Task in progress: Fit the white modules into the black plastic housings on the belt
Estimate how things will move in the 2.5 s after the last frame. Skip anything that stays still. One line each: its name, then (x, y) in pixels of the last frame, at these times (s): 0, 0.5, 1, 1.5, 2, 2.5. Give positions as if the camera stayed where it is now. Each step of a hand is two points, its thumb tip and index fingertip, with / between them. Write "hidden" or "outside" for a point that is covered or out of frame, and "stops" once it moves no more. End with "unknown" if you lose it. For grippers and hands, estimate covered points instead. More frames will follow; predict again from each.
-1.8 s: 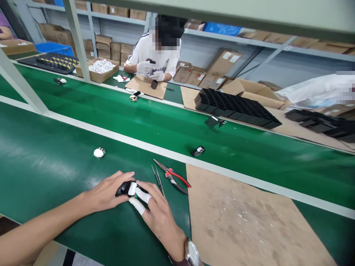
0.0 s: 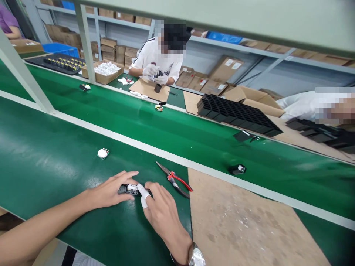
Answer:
black plastic housing: (127, 190) (127, 190) (131, 190) (134, 189) (141, 192) (142, 190)
metal tweezers: (148, 188) (148, 190) (156, 185) (162, 184) (166, 187) (166, 187)
left hand: (132, 197)/(140, 172) (133, 197)/(139, 176) (129, 196)/(136, 187) (130, 192)/(134, 196) (139, 183)/(136, 189) (140, 185)/(136, 187)
right hand: (150, 194)/(142, 199) (153, 196)/(146, 202) (164, 195)/(153, 184) (158, 192)/(150, 185) (138, 199)/(145, 182) (139, 198)/(147, 179)

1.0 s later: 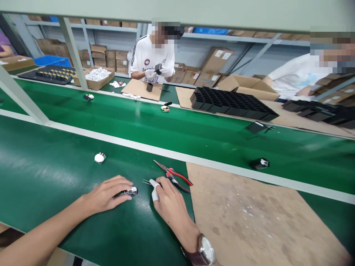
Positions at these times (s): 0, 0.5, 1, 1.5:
black plastic housing: (129, 191) (132, 190) (139, 192) (140, 190)
metal tweezers: (154, 184) (159, 182) (163, 184) (163, 184)
left hand: (128, 198)/(133, 188) (128, 194)/(132, 197) (135, 184)/(134, 190) (136, 185)/(134, 188)
right hand: (163, 193)/(152, 183) (156, 190)/(148, 184) (136, 200)/(142, 181) (138, 199)/(143, 178)

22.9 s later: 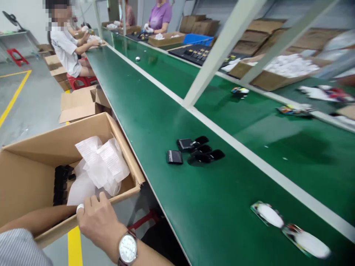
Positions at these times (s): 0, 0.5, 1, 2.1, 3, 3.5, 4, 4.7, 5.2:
handful of black plastic housings: (63, 185) (91, 152) (121, 118) (235, 140) (235, 140) (235, 140) (235, 140) (235, 140) (199, 131)
black plastic housing: (175, 157) (175, 157) (175, 157) (175, 157) (175, 157) (175, 157) (175, 157) (180, 145) (169, 139)
right hand: (83, 210)/(86, 214) (109, 221)/(112, 213) (217, 249)/(201, 238) unknown

